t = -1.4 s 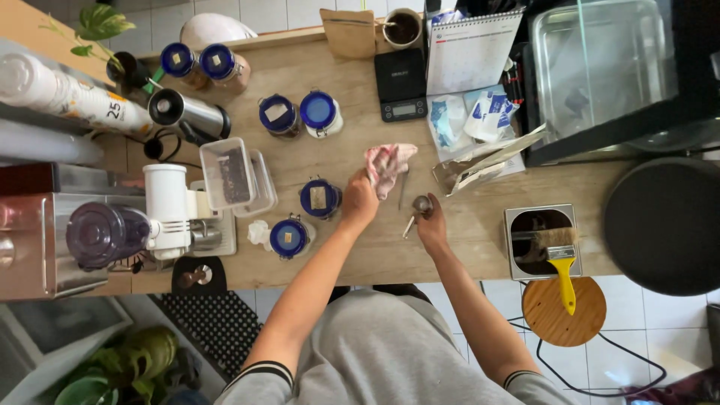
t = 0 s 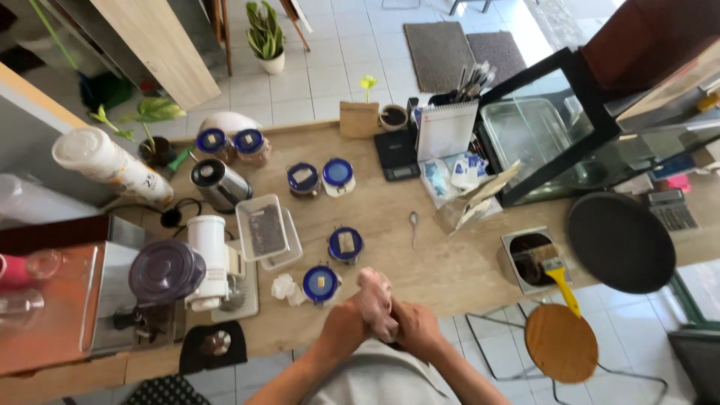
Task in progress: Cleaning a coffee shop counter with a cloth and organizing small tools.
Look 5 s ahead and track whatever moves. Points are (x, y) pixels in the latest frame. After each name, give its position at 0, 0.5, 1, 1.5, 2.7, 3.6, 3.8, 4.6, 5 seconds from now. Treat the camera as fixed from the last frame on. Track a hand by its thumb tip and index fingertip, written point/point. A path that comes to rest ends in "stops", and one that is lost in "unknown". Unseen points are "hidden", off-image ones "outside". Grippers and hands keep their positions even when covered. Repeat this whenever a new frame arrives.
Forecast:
red and white checked cloth: (376, 299) (397, 280) (436, 269) (455, 293) (391, 303) (386, 327) (390, 329) (423, 300) (443, 273)
left hand: (380, 320)/(381, 314) (408, 300)/(414, 286) (446, 286)/(446, 285) (443, 274)/(432, 289) (389, 300)/(383, 305) (384, 320)/(382, 302) (378, 316)/(379, 307) (418, 287)/(424, 277) (446, 264)/(436, 256)
right hand: (391, 321)/(391, 312) (408, 314)/(406, 297) (456, 289)/(459, 272) (483, 269)/(473, 267) (401, 320)/(400, 305) (381, 339)/(385, 308) (386, 347)/(395, 321) (422, 309)/(423, 301) (448, 265)/(442, 277)

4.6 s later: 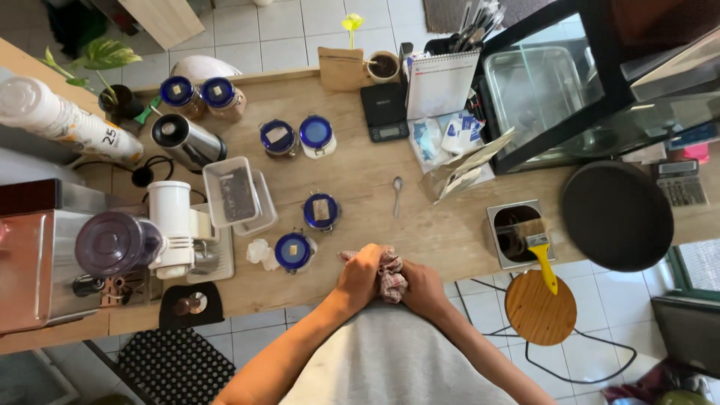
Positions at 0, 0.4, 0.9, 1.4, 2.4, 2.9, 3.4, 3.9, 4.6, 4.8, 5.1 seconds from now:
red and white checked cloth: (390, 276) (413, 249) (425, 245) (431, 256) (351, 282) (376, 266) (337, 276) (342, 267) (370, 261) (390, 261) (391, 250)
metal measuring scoop: hidden (413, 225) hidden hidden (311, 251) (314, 255) hidden hidden hidden (362, 231) (364, 219)
left hand: (385, 264)/(391, 253) (414, 241)/(406, 231) (415, 241)/(414, 230) (428, 252)/(425, 232) (309, 245)/(314, 238) (306, 250)/(314, 246) (331, 292)/(320, 260) (325, 273)/(328, 263) (352, 267)/(358, 261) (353, 245)/(354, 249) (377, 255)/(374, 244)
right hand: (390, 283)/(393, 275) (420, 241)/(413, 252) (434, 254)/(440, 247) (430, 266)/(424, 263) (378, 290)/(370, 288) (392, 279)/(385, 248) (343, 290)/(353, 258) (343, 270)/(355, 246) (372, 262)/(373, 248) (386, 252)/(387, 239) (400, 252)/(391, 240)

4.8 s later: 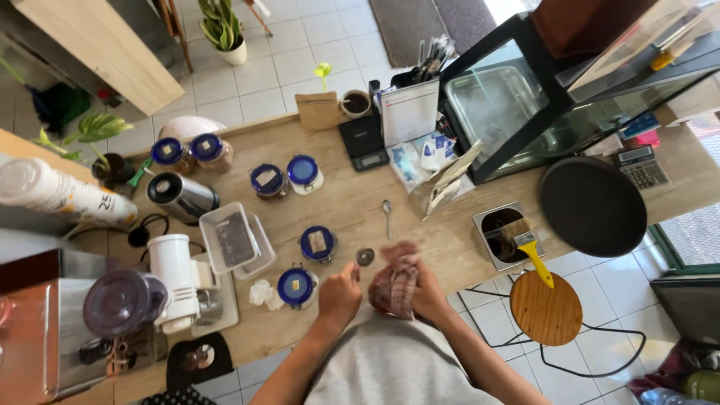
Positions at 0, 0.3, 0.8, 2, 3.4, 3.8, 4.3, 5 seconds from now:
red and white checked cloth: (396, 283) (394, 273) (409, 260) (365, 262) (401, 303) (398, 294) (444, 257) (481, 250)
metal measuring scoop: (363, 259) (364, 247) (364, 228) (364, 226) (369, 262) (340, 235) hidden hidden
small metal teaspoon: (387, 215) (387, 215) (387, 215) (350, 241) (371, 261) (334, 235) hidden hidden
left hand: (357, 274)/(358, 278) (381, 280)/(377, 270) (358, 243)/(358, 246) (356, 235)/(365, 242) (380, 274)/(382, 286) (349, 244)/(356, 257) (418, 270)/(411, 269) (448, 251)/(456, 259)
right hand: (390, 275)/(389, 262) (403, 274)/(393, 263) (405, 247)/(406, 238) (367, 268)/(358, 255) (375, 323)/(378, 307) (413, 296)/(415, 290) (453, 270)/(446, 256) (486, 250)/(480, 237)

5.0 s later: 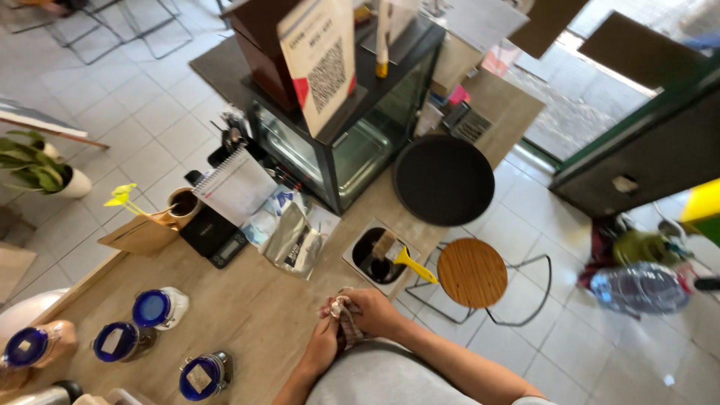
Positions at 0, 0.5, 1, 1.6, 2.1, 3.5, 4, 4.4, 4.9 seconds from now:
red and white checked cloth: (343, 317) (353, 306) (334, 334) (283, 387) outside (274, 378) (272, 374) (243, 355) (295, 358)
left hand: (337, 313)/(351, 313) (339, 306)/(336, 298) (326, 331)/(328, 315) (294, 391)/(302, 378) outside/(283, 401) (282, 402)/(276, 384) (275, 394)/(271, 386) (246, 380)/(250, 382) (237, 364)/(255, 363)
right hand: (348, 313)/(337, 304) (362, 298)/(353, 284) (338, 324)/(334, 310) (299, 391)/(286, 377) outside (298, 384)/(270, 365) (290, 376)/(268, 362) (279, 379)/(249, 385) (304, 364)/(292, 318)

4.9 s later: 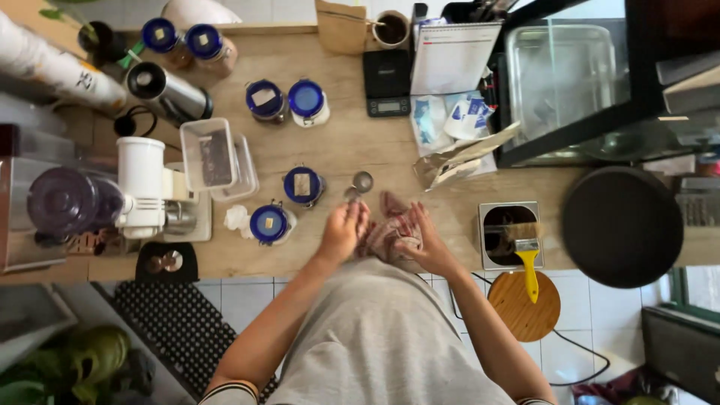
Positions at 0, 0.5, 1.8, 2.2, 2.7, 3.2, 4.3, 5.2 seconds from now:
red and white checked cloth: (391, 234) (373, 226) (315, 265) (305, 260) (300, 229) (315, 210) (315, 210) (340, 176)
metal measuring scoop: (360, 183) (384, 220) (394, 155) stops
small metal teaspoon: (352, 198) hidden (396, 176) stops
labelled blue-lidded jar of white powder: (270, 223) (270, 223) (270, 223) (270, 223) (270, 223) (270, 223) (279, 120) (280, 95)
labelled blue-lidded jar with dark contents: (303, 185) (303, 185) (303, 185) (303, 185) (303, 185) (303, 185) (320, 109) (323, 94)
labelled blue-lidded jar of brown powder: (266, 100) (266, 100) (266, 100) (266, 100) (266, 100) (255, 88) (248, 39) (248, 39)
plain blue-lidded jar of white powder: (307, 100) (307, 100) (307, 100) (307, 100) (307, 100) (295, 93) (292, 47) (292, 47)
larger crumpled white tissue: (235, 217) (235, 217) (221, 220) (227, 227) (230, 200) stops
left hand: (357, 202)/(369, 213) (380, 244)/(384, 250) (247, 232)/(235, 211) (242, 232)/(225, 217) (242, 203)/(221, 187) (265, 141)/(260, 108) (280, 161)/(286, 134) (257, 229)/(242, 207)
right hand: (397, 245)/(412, 203) (379, 227)/(376, 232) (321, 255)/(320, 241) (315, 262)/(305, 246) (312, 247)/(305, 231) (294, 134)/(285, 98) (340, 180)/(350, 159) (343, 196)/(337, 181)

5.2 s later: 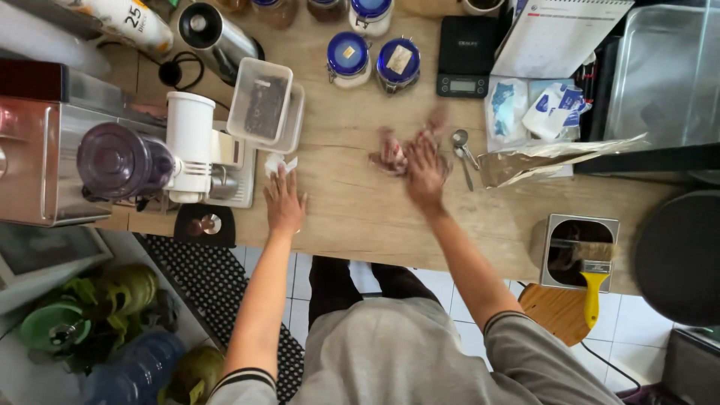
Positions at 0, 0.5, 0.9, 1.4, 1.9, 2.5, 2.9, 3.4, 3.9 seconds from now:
red and white checked cloth: (407, 152) (446, 215) (350, 225) (369, 225) (296, 233) (426, 234) (319, 235) (391, 151) (478, 217)
larger crumpled white tissue: (279, 164) (279, 164) (279, 164) (284, 164) (289, 182) (290, 180) (293, 179) (291, 200) (293, 186)
smaller crumpled white tissue: (301, 202) (301, 202) (295, 197) (284, 188) (289, 192) (290, 189) (291, 182) (294, 203) (296, 187)
left hand: (307, 195)/(294, 170) (307, 217)/(292, 182) (300, 201)/(298, 177) (288, 192)/(291, 173) (283, 188)/(284, 180) (289, 190)/(286, 179) (289, 186)/(286, 172) (288, 207)/(287, 188) (294, 193)/(286, 180)
right hand: (402, 172)/(398, 156) (438, 233)/(439, 214) (357, 227)/(350, 218) (378, 232)/(381, 221) (306, 235)/(296, 230) (419, 237)/(431, 223) (321, 247)/(319, 236) (388, 158)/(382, 149) (479, 211)/(456, 219)

